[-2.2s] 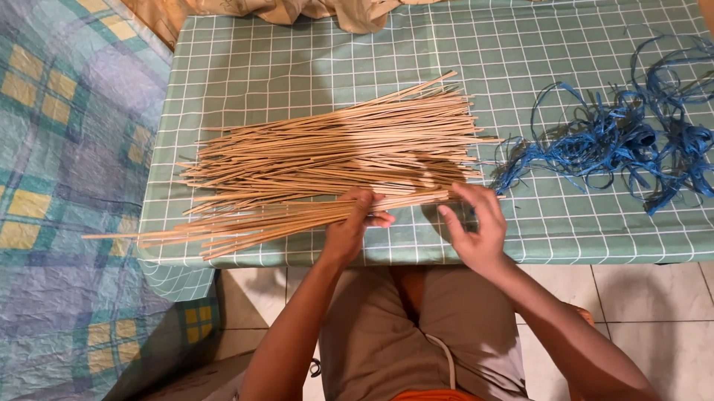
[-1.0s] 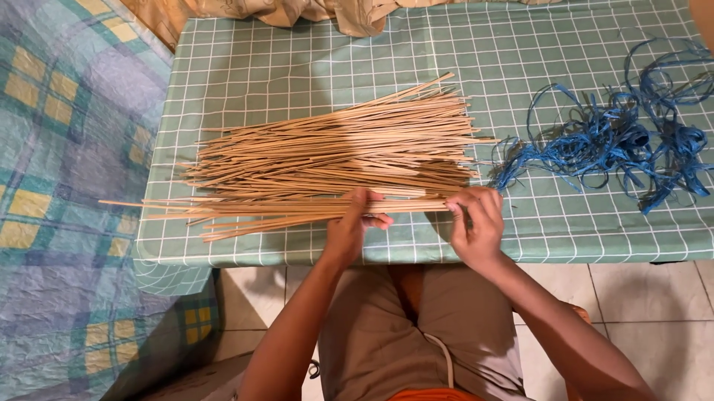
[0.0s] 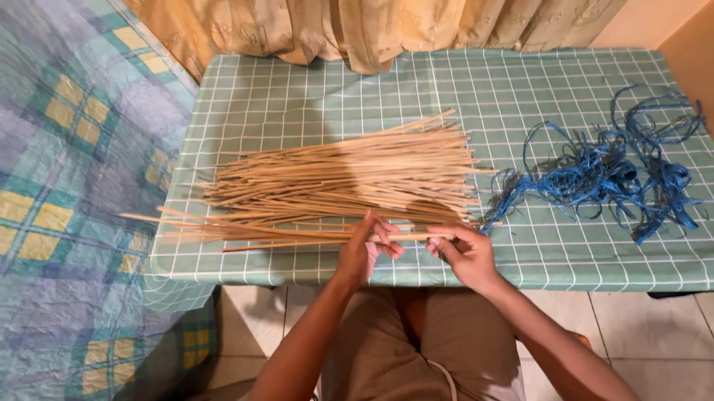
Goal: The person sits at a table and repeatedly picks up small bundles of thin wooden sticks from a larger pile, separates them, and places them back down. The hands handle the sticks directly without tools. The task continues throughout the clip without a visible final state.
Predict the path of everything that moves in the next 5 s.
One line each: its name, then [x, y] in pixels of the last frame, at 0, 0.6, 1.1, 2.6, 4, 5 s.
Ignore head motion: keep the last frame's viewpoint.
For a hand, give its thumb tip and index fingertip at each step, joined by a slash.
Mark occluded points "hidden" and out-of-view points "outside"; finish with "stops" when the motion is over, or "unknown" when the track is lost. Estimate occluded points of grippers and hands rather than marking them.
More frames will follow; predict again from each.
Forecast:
small bundle of thin wooden sticks: [301, 235] [301, 233] [307, 229] [310, 245] [321, 232] [304, 233]
left hand: [367, 213]/[387, 239] [354, 208]/[368, 199] [374, 224]/[388, 215] [355, 217]/[380, 230] [377, 216]/[391, 214] [359, 220]/[366, 207]
right hand: [433, 241]/[428, 229] [454, 208]/[451, 205] [520, 192]/[508, 195] [447, 255]/[472, 234] [456, 220]/[441, 205] [460, 216]/[457, 216]

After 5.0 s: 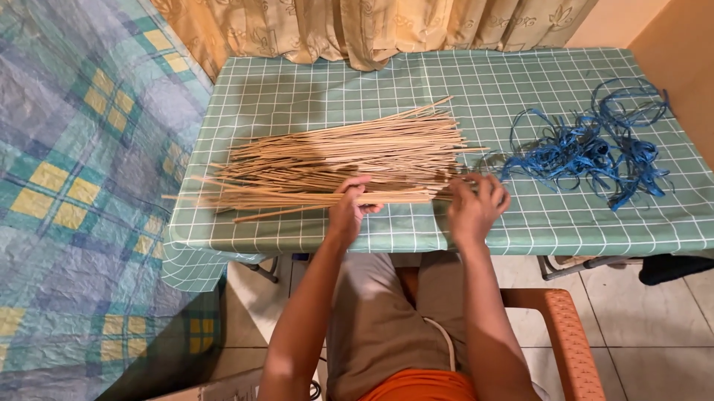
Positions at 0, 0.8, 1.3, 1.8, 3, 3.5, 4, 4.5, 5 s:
left hand: [362, 187]/[368, 177] [380, 185]/[376, 177] [377, 186]/[383, 182] [368, 182]/[375, 188] [355, 179]/[367, 174] [362, 183]/[375, 188] [363, 180]/[378, 194] [356, 178]/[346, 159] [361, 181]/[365, 171]
right hand: [452, 184]/[450, 184] [443, 186]/[439, 183] [432, 194]/[419, 187] [421, 197]/[423, 179] [449, 204]/[450, 172] [424, 193]/[427, 176] [431, 188]/[428, 177] [440, 178]/[429, 167] [489, 195]/[489, 190]

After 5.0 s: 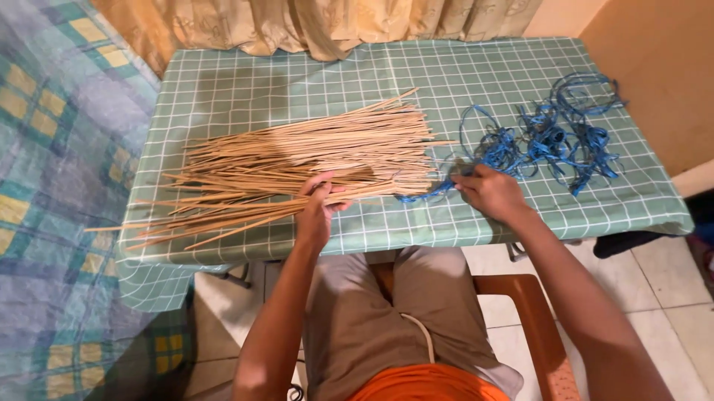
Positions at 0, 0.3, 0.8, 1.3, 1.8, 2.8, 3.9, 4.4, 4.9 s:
tangle of blue plastic twine: [542, 140] [558, 137] stops
left hand: [328, 182]/[332, 171] [327, 185]/[330, 178] [324, 186]/[327, 181] [329, 186]/[332, 182] [329, 186]/[334, 182] [311, 178]/[332, 188] [322, 179]/[340, 197] [329, 187]/[325, 164] [336, 192]/[344, 190]
right hand: [458, 188]/[457, 183] [494, 176]/[492, 174] [456, 168]/[459, 164] [402, 166]/[400, 163] [449, 137]/[445, 136] [430, 179]/[432, 166] [394, 191]/[393, 191] [411, 197]/[403, 185] [420, 190]/[415, 188]

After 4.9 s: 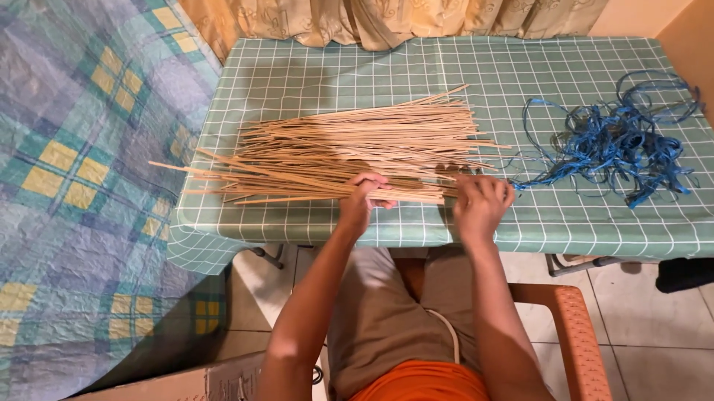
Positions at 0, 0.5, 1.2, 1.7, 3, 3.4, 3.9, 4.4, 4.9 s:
left hand: [377, 181]/[385, 180] [385, 172]/[388, 155] [371, 171]/[375, 161] [365, 167]/[369, 162] [389, 183]/[400, 181] [393, 176]/[400, 169] [370, 169]/[379, 162] stops
right hand: [462, 187]/[457, 185] [448, 190]/[443, 188] [440, 191]/[449, 163] [457, 185]/[497, 157] [475, 182]/[471, 182] [449, 195]/[447, 194] [470, 177]/[478, 160] [455, 187]/[460, 162] [453, 190]/[456, 178]

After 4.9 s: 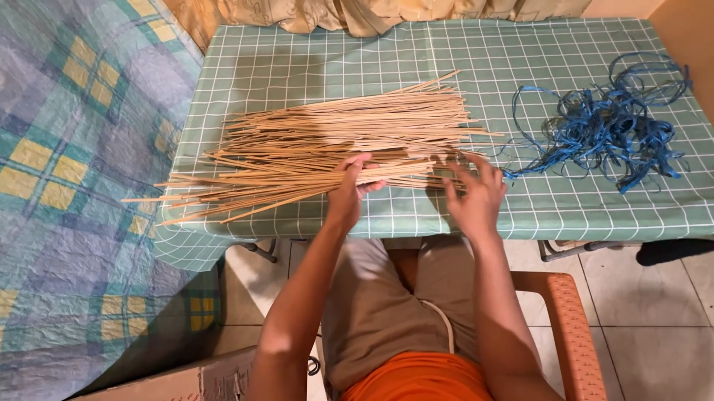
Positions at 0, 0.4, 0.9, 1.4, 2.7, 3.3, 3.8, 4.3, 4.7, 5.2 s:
left hand: [359, 162]/[368, 155] [362, 166]/[373, 163] [380, 165]/[385, 154] [370, 165]/[376, 158] [380, 168]/[385, 164] [377, 171]/[381, 167] [370, 164]/[378, 157] [369, 165]/[378, 162] [373, 164]/[379, 155] [383, 168]/[387, 156]
right hand: [446, 180]/[449, 167] [450, 180]/[449, 180] [455, 176]/[449, 176] [457, 174]/[464, 159] [474, 175]/[467, 177] [450, 179]/[449, 180] [470, 167]/[475, 163] [454, 184]/[455, 173] [455, 182]/[451, 183] [481, 169]/[476, 170]

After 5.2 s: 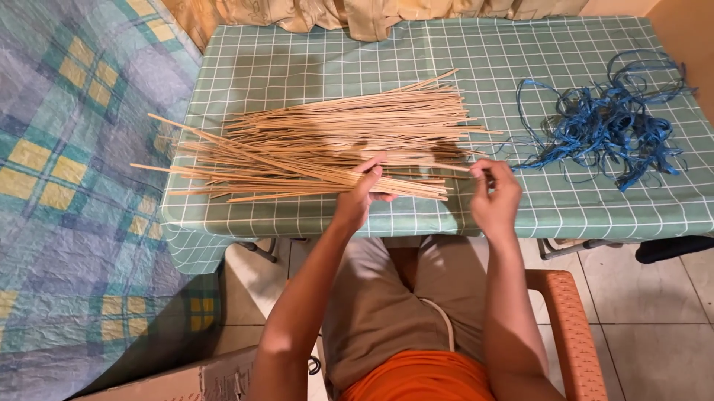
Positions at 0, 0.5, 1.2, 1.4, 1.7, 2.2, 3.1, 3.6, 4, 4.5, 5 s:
small bundle of thin wooden sticks: [315, 176] [312, 182] [310, 183] [308, 182] [308, 180] [310, 182] [306, 180] [299, 179] [298, 177] [306, 165] [307, 177]
left hand: [380, 168]/[385, 155] [375, 169]/[382, 168] [369, 166]/[374, 168] [356, 156]/[377, 166] [360, 160]/[371, 154] [369, 164]/[381, 158] [363, 164]/[369, 169] [348, 156]/[360, 161] [361, 161]/[365, 153] [369, 165]/[370, 163] [356, 164]/[364, 169]
right hand: [478, 168]/[473, 169] [456, 173]/[457, 166] [451, 176]/[446, 158] [455, 172]/[445, 163] [451, 182]/[453, 180] [493, 166]/[488, 165] [464, 173]/[452, 157] [450, 170]/[450, 167] [468, 161]/[465, 160] [439, 195]/[415, 185] [437, 203]/[454, 154]

